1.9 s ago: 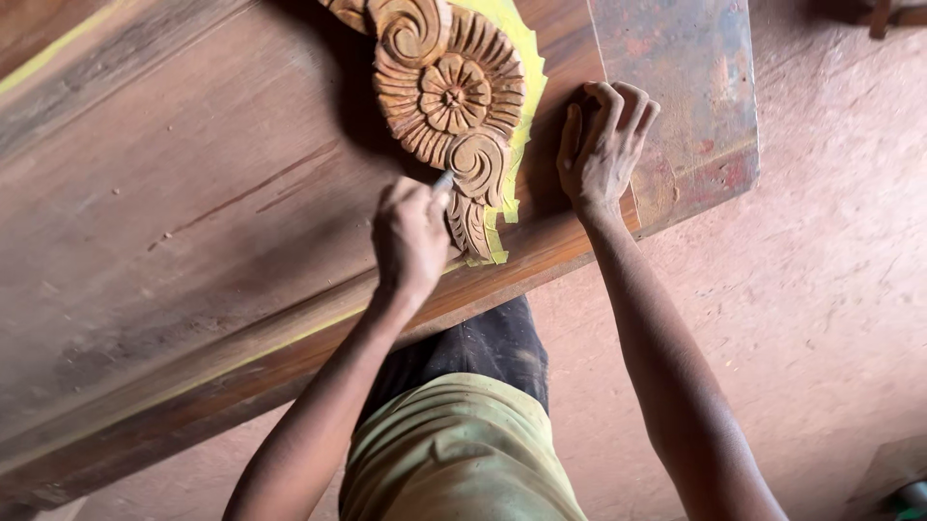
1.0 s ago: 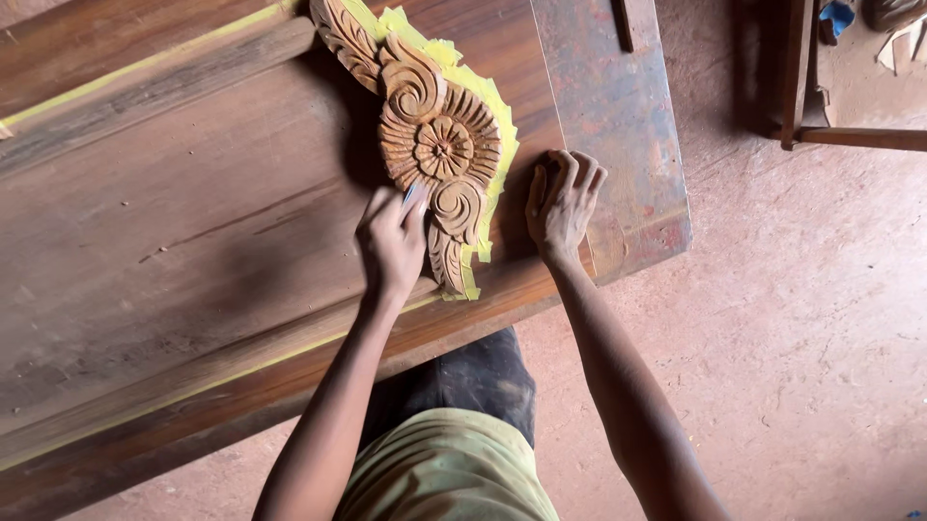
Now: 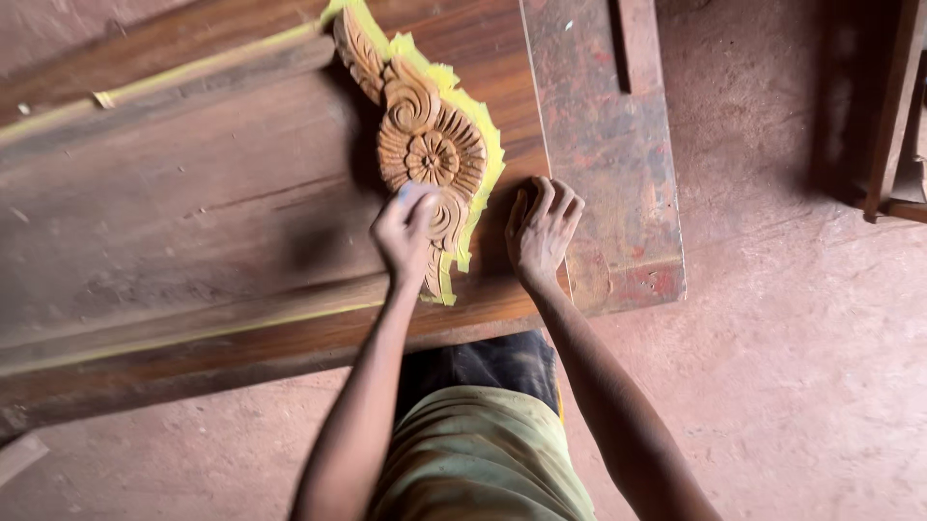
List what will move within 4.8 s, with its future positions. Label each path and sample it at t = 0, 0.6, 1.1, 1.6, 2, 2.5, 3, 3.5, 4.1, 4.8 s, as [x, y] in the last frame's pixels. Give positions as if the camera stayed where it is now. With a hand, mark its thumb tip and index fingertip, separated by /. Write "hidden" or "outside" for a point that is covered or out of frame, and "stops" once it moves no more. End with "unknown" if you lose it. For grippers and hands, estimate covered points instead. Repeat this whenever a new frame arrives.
small folded piece of sandpaper: [414, 192] [408, 187] [428, 197] [432, 228] [419, 204] [410, 206] [415, 226] [419, 231] [425, 237] [429, 197]
left hand: [436, 194]/[433, 190] [435, 228]/[427, 231] [446, 210]/[444, 209] [461, 200]/[446, 200] [440, 199]/[429, 198] [429, 194]/[415, 199] [436, 234]/[411, 250] [440, 236]/[439, 231] [436, 236]/[427, 239] [444, 208]/[437, 208]
right hand: [524, 190]/[541, 173] [520, 210]/[538, 188] [518, 196]/[533, 180] [526, 190]/[540, 173] [523, 192]/[538, 174] [524, 193]/[538, 176] [539, 209]/[551, 178] [523, 194]/[537, 181] stops

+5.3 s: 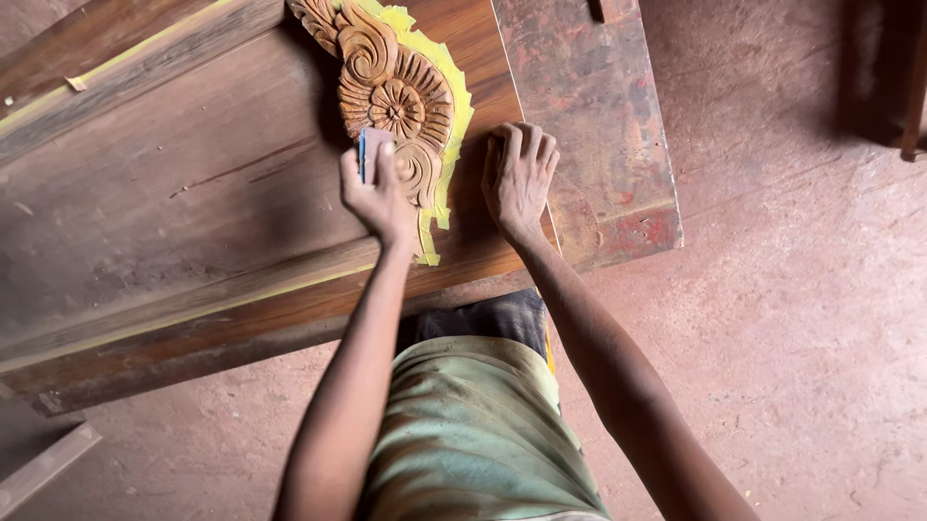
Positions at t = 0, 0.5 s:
small folded piece of sandpaper: [374, 151] [463, 189]
left hand: [391, 150]/[385, 157] [405, 219]/[394, 183]
right hand: [493, 149]/[508, 129] [464, 198]/[466, 183]

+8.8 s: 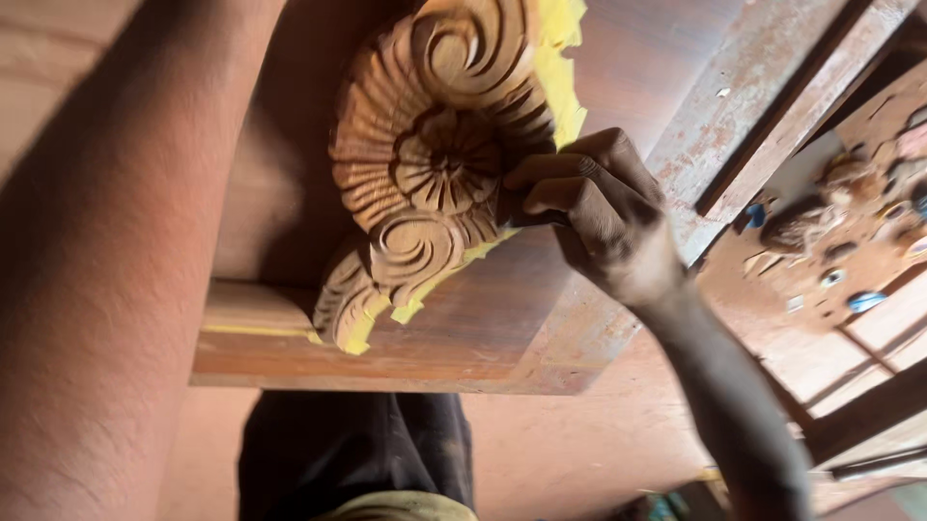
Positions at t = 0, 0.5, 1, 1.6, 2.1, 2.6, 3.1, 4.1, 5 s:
small folded piece of sandpaper: [524, 207] [633, 255] [519, 488] outside outside outside outside hidden hidden
right hand: [539, 164]/[537, 186] [625, 265]/[654, 247] [513, 485]/[524, 470] outside outside outside [782, 515]/[791, 516] outside outside

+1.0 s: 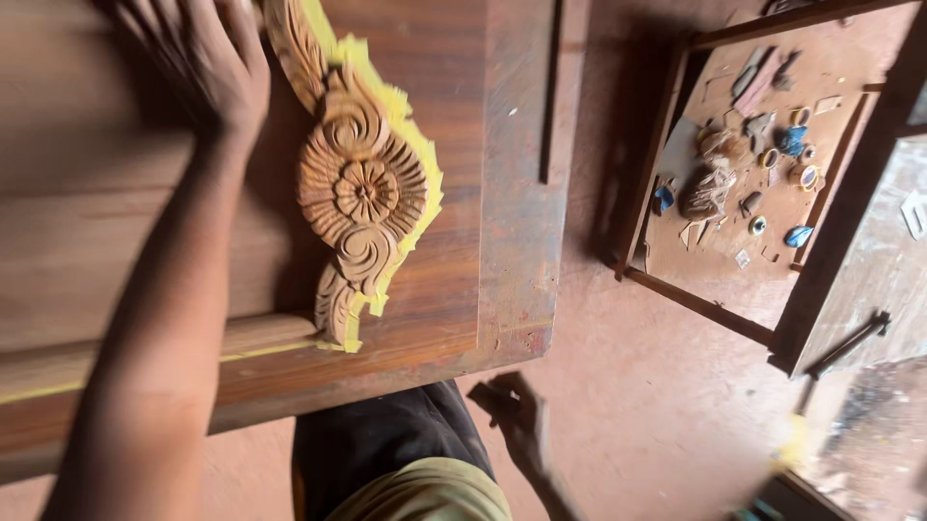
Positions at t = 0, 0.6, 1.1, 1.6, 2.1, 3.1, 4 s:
small folded piece of sandpaper: [488, 397] [521, 439] [593, 470] [655, 493] [736, 402] hidden hidden
left hand: [234, 8]/outside [345, 142]/[304, 89] [586, 472]/[582, 463] [697, 468]/[675, 470] [752, 403]/[716, 386] [715, 136]/[706, 135] outside
right hand: [482, 394]/[489, 385] [524, 430]/[524, 429] [577, 472]/[588, 462] [652, 491]/[656, 490] [733, 395]/[740, 394] [810, 28]/[797, 26] outside

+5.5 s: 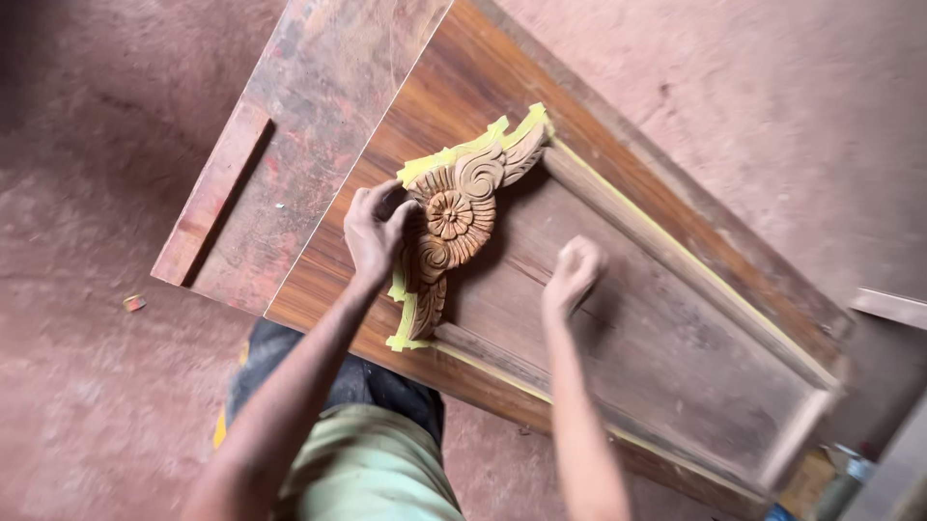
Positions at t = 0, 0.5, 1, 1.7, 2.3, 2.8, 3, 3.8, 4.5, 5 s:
small folded piece of sandpaper: hidden [412, 172] [439, 139] hidden hidden hidden hidden hidden [400, 150] [410, 180]
left hand: [410, 208]/[394, 187] [437, 161]/[425, 154] [432, 144]/[412, 157] [449, 150]/[426, 129] [462, 157]/[437, 146] [468, 162]/[444, 148] [460, 167]/[434, 162] [450, 155]/[439, 138] [408, 163]/[396, 166] [429, 180]/[402, 155]
right hand: [569, 245]/[573, 244] [574, 200]/[589, 203] [572, 199]/[588, 199] [576, 200]/[591, 200] [581, 205]/[598, 205] [580, 208]/[598, 206] [577, 206]/[594, 204] stops

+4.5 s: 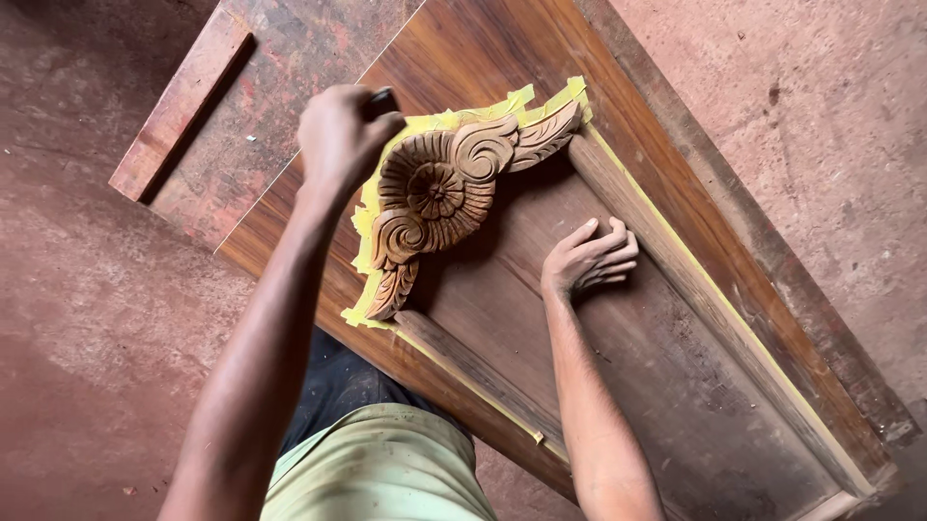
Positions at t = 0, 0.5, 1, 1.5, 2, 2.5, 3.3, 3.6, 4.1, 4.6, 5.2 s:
small folded piece of sandpaper: [381, 100] [374, 140] [362, 186] [351, 227] [379, 209] [345, 192] [347, 185] [347, 198] [347, 218] [371, 188] [394, 199]
left hand: [388, 118]/[374, 119] [396, 144]/[369, 106] [388, 171]/[364, 144] [366, 216]/[348, 218] [397, 213]/[388, 220] [362, 191]/[357, 186] [377, 176]/[352, 152] [383, 163]/[368, 146] [361, 223]/[342, 210] [382, 205]/[356, 194] [391, 216]/[378, 197]

